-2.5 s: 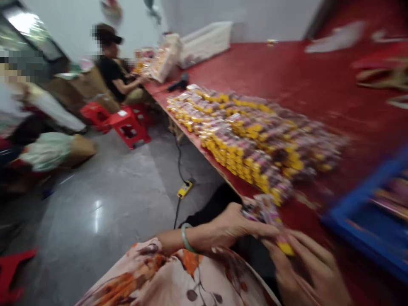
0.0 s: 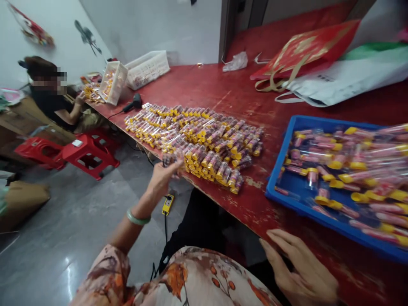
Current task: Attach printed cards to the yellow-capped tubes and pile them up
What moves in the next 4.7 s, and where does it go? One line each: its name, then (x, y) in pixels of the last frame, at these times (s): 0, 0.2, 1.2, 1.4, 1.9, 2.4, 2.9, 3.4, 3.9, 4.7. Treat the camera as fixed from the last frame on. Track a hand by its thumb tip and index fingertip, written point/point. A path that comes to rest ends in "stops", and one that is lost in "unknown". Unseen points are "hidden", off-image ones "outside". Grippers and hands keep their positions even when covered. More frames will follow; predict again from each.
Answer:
stack of printed card sleeves: (168, 160) (176, 163) (239, 192) (249, 197) (255, 206) (243, 200) (239, 201) (234, 202) (245, 212) (246, 217)
yellow-capped pink tube: hidden hidden (393, 191) (335, 248) (281, 244) (296, 237) (290, 243) (261, 220) (269, 224) (269, 224)
right hand: (265, 240)/(266, 240) (264, 239)/(264, 240) (381, 196)/(371, 179) (334, 220)/(327, 223) (267, 223)/(265, 222) (295, 226)/(288, 227) (288, 251)/(298, 245) (263, 245)/(258, 234) (285, 246)/(282, 239) (283, 248)/(278, 243)

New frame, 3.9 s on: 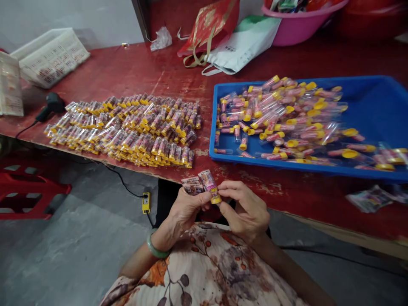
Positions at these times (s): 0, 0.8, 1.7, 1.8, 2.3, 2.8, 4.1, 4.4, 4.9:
stack of printed card sleeves: (193, 185) (195, 189) (197, 191) (198, 191) (199, 192) (198, 193) (196, 189) (192, 189) (156, 108)
yellow-capped pink tube: (210, 187) (211, 186) (214, 189) (214, 190) (217, 195) (216, 196) (212, 189) (208, 188) (163, 112)
left hand: (213, 193)/(208, 193) (216, 196)/(213, 201) (214, 198)/(214, 199) (215, 199)/(215, 200) (217, 203)/(215, 201) (215, 202)/(213, 201) (214, 198)/(211, 199) (209, 196)/(204, 199) (164, 123)/(154, 122)
right hand: (223, 198)/(218, 194) (224, 200)/(218, 199) (223, 216)/(216, 176) (229, 202)/(218, 173) (219, 187)/(218, 177) (221, 192)/(217, 178) (222, 203)/(214, 194) (217, 204)/(211, 194) (244, 204)/(242, 199)

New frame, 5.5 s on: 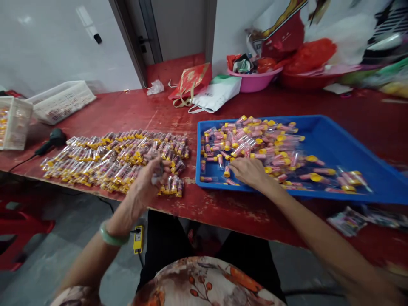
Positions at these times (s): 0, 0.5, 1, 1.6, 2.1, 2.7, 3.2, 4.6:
stack of printed card sleeves: (158, 173) (178, 199) (184, 205) (197, 206) (194, 204) (189, 210) stops
yellow-capped pink tube: (228, 168) (251, 164) (223, 232) (231, 227) (230, 230) (219, 231) (218, 227) (213, 223)
left hand: (165, 159)/(165, 161) (190, 202)/(189, 196) (199, 210)/(194, 203) (208, 207)/(203, 204) (206, 204)/(202, 203) (199, 207)/(197, 206) (196, 203)/(195, 202) (197, 205)/(195, 206)
right hand: (232, 167)/(232, 169) (239, 161)/(233, 158) (216, 220)/(218, 228) (229, 220)/(226, 224) (228, 233)/(226, 226) (216, 237)/(215, 230) (215, 234)/(212, 227) (215, 230)/(215, 224)

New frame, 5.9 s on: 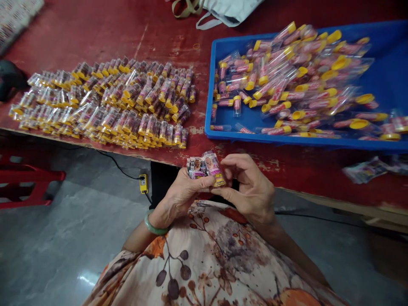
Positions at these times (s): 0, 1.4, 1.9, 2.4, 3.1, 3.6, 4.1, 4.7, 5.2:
stack of printed card sleeves: (197, 167) (53, 145) (35, 129) (19, 114) (165, 154) (183, 161) (185, 160) (199, 155) (199, 157)
yellow-capped pink tube: (214, 169) (69, 135) (41, 113) hidden hidden hidden hidden hidden hidden
yellow-capped pink tube: hidden hidden hidden (281, 100) (233, 158) (205, 181) (220, 172) (244, 177) (238, 174)
left hand: (218, 177)/(216, 171) (81, 141)/(82, 147) (46, 108)/(47, 114) (42, 116)/(45, 113) (179, 155)/(177, 152) (201, 170)/(196, 163) (199, 163)/(193, 158) (217, 155)/(207, 152) (218, 154)/(208, 153)

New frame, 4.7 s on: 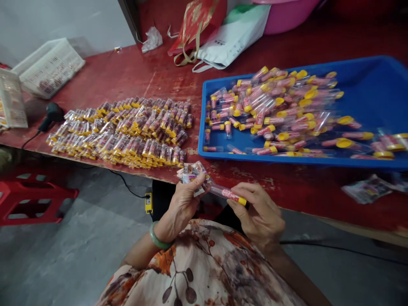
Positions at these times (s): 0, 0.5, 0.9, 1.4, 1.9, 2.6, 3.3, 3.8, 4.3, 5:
stack of printed card sleeves: (192, 174) (192, 175) (192, 174) (190, 175) (191, 175) (192, 179) (193, 180) (193, 180) (196, 181) (199, 182)
yellow-capped pink tube: (228, 195) (224, 192) (222, 191) (218, 191) (229, 199) (223, 200) (228, 195) (226, 196) (228, 202) (222, 206)
left hand: (205, 174)/(199, 171) (206, 174)/(200, 172) (206, 174)/(203, 171) (204, 174)/(200, 173) (201, 171)/(196, 171) (203, 177)/(201, 176) (204, 175)/(201, 178) (205, 179)/(203, 178) (206, 179)/(202, 178) (209, 183)/(205, 181)
right hand: (233, 198)/(231, 191) (226, 200)/(232, 194) (221, 198)/(228, 193) (216, 197)/(222, 193) (229, 203)/(235, 198) (221, 204)/(228, 201) (231, 199)/(235, 194) (227, 200)/(231, 196) (233, 200)/(231, 199) (226, 194)/(224, 196)

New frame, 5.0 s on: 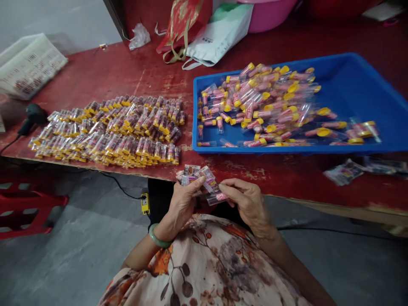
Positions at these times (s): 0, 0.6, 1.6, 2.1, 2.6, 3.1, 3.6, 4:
stack of printed card sleeves: (194, 177) (191, 177) (190, 178) (192, 178) (195, 181) (197, 184) (198, 187) (189, 181)
yellow-capped pink tube: (219, 198) (233, 192) (222, 191) (211, 182) (212, 181) (215, 184) (216, 186) (206, 178)
left hand: (205, 177)/(200, 175) (201, 172)/(197, 178) (203, 175)/(201, 177) (210, 184)/(205, 179) (214, 189)/(208, 183) (217, 195)/(213, 186) (217, 195)/(213, 187) (211, 189)/(207, 182)
right hand: (221, 186)/(220, 188) (236, 195)/(238, 189) (222, 197)/(228, 191) (222, 196)/(220, 189) (222, 195)/(218, 188) (224, 197)/(220, 193) (224, 199)/(219, 194) (220, 190)/(216, 182)

